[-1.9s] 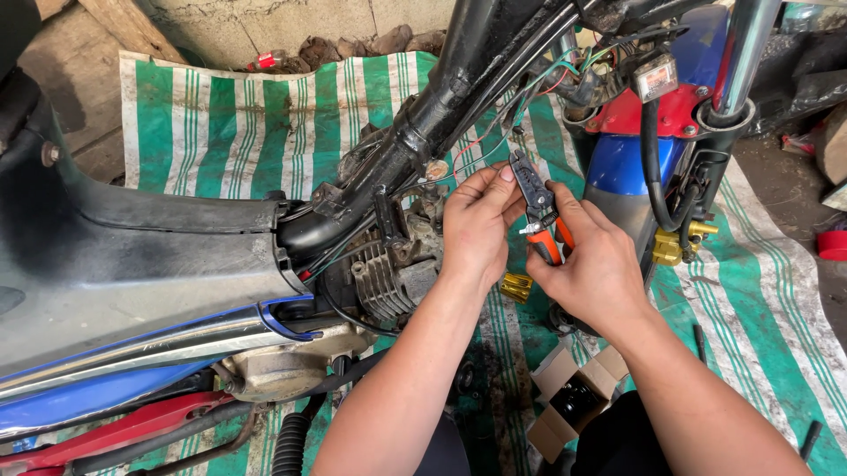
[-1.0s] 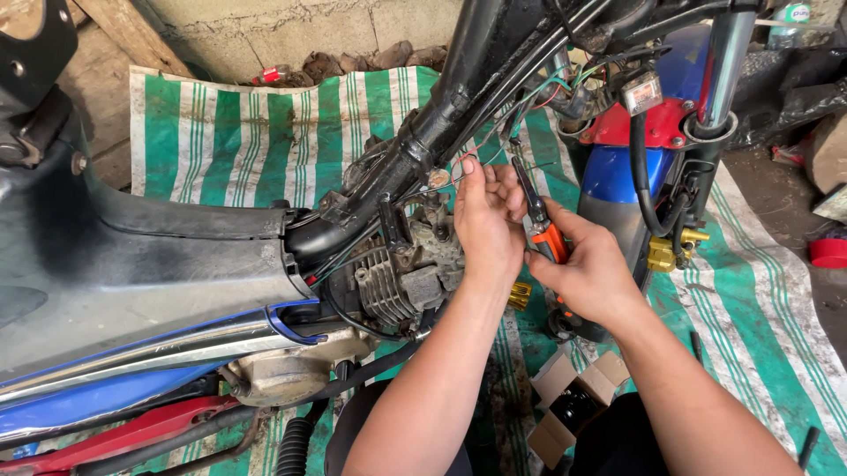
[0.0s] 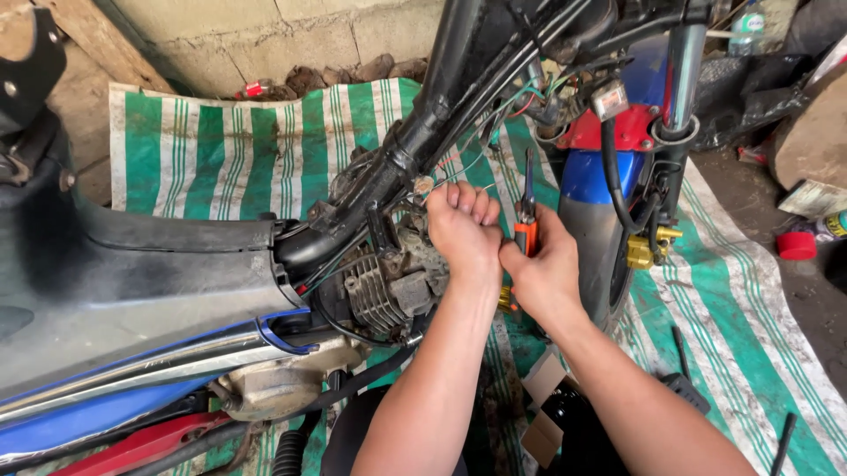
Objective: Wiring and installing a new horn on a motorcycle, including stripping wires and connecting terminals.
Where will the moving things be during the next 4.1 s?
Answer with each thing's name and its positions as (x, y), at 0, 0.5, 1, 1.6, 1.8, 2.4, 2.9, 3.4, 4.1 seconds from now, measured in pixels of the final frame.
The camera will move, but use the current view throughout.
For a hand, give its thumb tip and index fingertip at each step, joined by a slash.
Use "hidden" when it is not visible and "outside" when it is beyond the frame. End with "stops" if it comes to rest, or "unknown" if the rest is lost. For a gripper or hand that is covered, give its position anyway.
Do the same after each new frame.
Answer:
orange-handled wire stripper: (525, 219) (570, 282) (574, 330) (575, 367) (585, 336) (553, 367) outside outside outside
left hand: (447, 183)/(448, 205) (475, 192)/(486, 177) (567, 303)/(541, 248) (480, 322)/(457, 301) (488, 297)/(480, 295) (529, 354)/(493, 350) (512, 354)/(503, 300) (479, 343)/(491, 300) (536, 386)/(554, 343)
right hand: (508, 246)/(519, 206) (550, 314)/(571, 252) (562, 356)/(588, 279) (572, 402)/(580, 325) (568, 369)/(578, 299) (528, 374)/(559, 333) outside/(479, 454) (464, 438)/(461, 412) (442, 401)/(466, 378)

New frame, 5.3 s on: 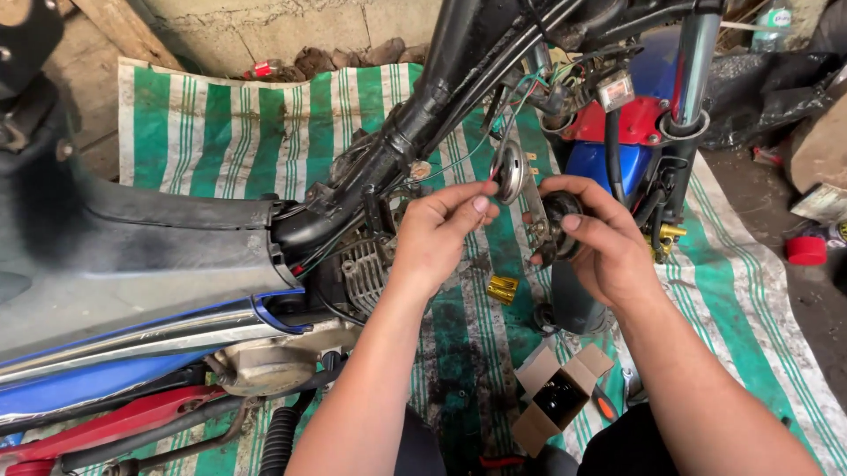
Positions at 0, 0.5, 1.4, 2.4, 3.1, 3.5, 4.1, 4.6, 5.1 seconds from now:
chrome and black horn assembly with bracket: (535, 202) (530, 197) (510, 194) (509, 178) (505, 181) (487, 195) (497, 191) stops
thin grey wire with red tip: (500, 156) (504, 174) (501, 181) (508, 166) (506, 175) (515, 176) (536, 163) (533, 162) (529, 164)
left hand: (481, 202)/(490, 189) (500, 224)/(500, 204) (487, 221)/(495, 207) (492, 221)/(491, 203) (486, 224)/(494, 207) (488, 222)/(498, 207) (511, 229)/(497, 190) (487, 217)/(491, 197) (476, 225)/(490, 202)
right hand: (564, 220)/(548, 182) (584, 181)/(551, 164) (573, 162)/(533, 159) (537, 184)/(526, 162) (533, 182)/(525, 169) (507, 206)/(511, 194) (533, 186)/(532, 191) (529, 188)/(526, 192) (534, 181)/(529, 187)

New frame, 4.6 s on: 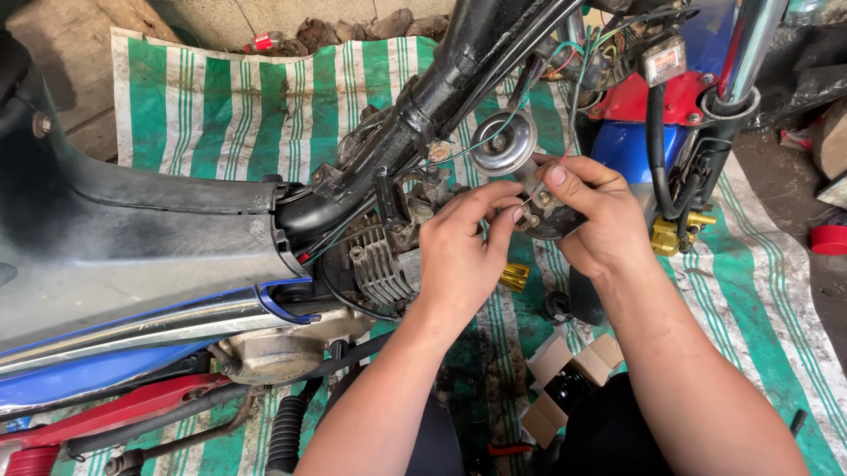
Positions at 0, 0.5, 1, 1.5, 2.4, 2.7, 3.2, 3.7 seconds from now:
chrome and black horn assembly with bracket: (529, 178) (532, 179) (528, 179) (515, 196) (511, 189) stops
thin grey wire with red tip: (569, 143) (564, 145) (561, 145) stops
left hand: (512, 206)/(518, 184) (499, 216)/(517, 190) (531, 226)/(527, 200) (502, 222)/(511, 201) (485, 195)/(497, 202) (512, 206)/(516, 200) (498, 201)/(489, 182) (503, 201)/(506, 219)
right hand: (557, 173)/(554, 177) (564, 164)/(558, 172) (563, 164)/(551, 168) (531, 192)/(534, 189) (528, 181)/(529, 182) (532, 182)/(530, 185) (528, 179)/(529, 182) (523, 183)/(525, 182)

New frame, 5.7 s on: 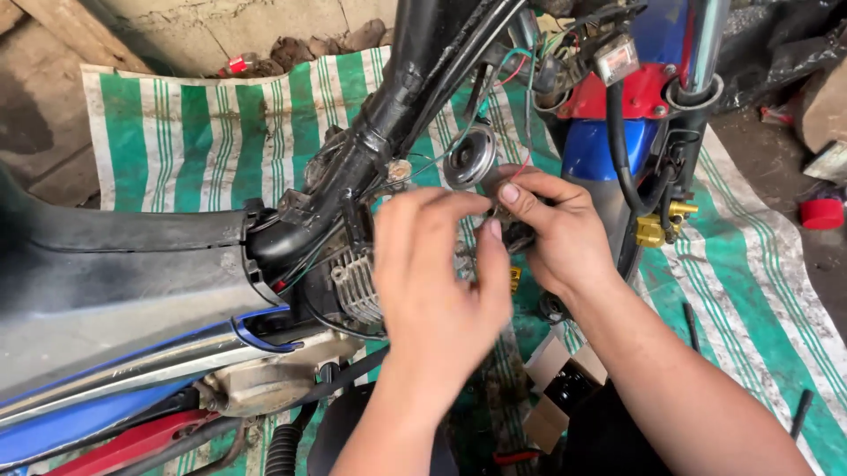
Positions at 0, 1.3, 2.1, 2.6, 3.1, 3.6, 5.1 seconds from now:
chrome and black horn assembly with bracket: (492, 185) (494, 185) (496, 183) (502, 184) (501, 181) (509, 196) (523, 183)
left hand: (488, 233)/(487, 203) (494, 208)/(489, 215) (490, 202)/(487, 205) (454, 193)/(476, 210) (499, 221)/(498, 173) (497, 214)/(503, 191) (498, 190)/(511, 173)
right hand: (500, 188)/(503, 189) (501, 183)/(500, 185) (500, 183)/(495, 190) (501, 183)/(500, 185) (499, 191)/(501, 189) (559, 159)/(532, 162) (554, 180)/(525, 158)

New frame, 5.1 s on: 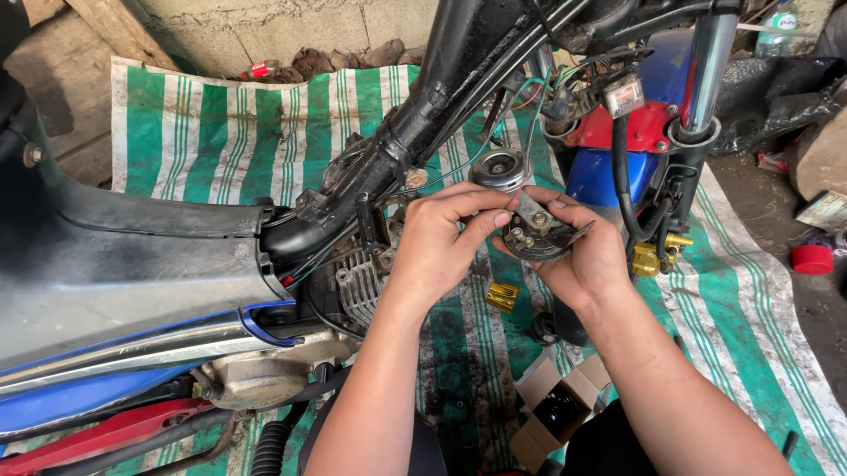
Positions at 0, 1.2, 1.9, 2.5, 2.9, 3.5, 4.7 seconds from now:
left hand: (504, 209)/(516, 195) (502, 212)/(513, 199) (501, 214)/(513, 200) (494, 215)/(515, 203) (507, 255)/(514, 207) (509, 254)/(513, 206) (501, 241)/(511, 209)
right hand: (555, 205)/(528, 183) (553, 204)/(526, 187) (553, 203)/(524, 183) (554, 203)/(530, 175) (563, 200)/(536, 179) (562, 202)/(535, 178) (562, 202)/(544, 176)

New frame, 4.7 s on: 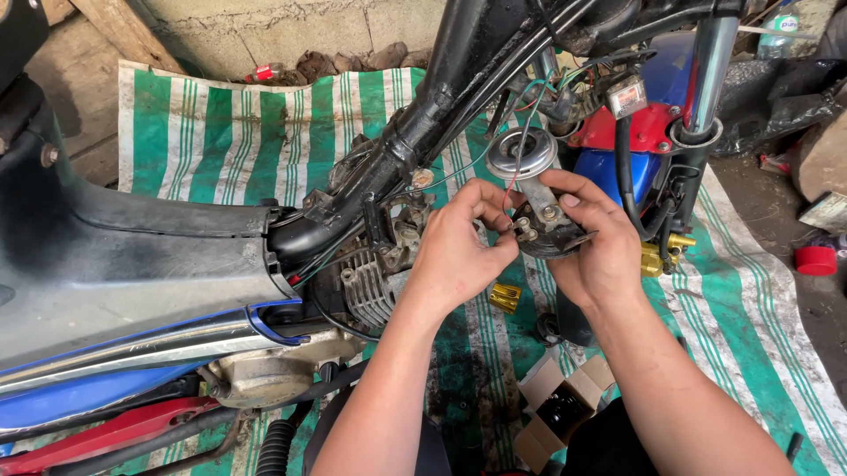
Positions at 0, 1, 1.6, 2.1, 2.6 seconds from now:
left hand: (502, 241)/(511, 210) (499, 222)/(488, 181) (511, 215)/(547, 215) (501, 217)/(514, 206) (500, 226)/(509, 193)

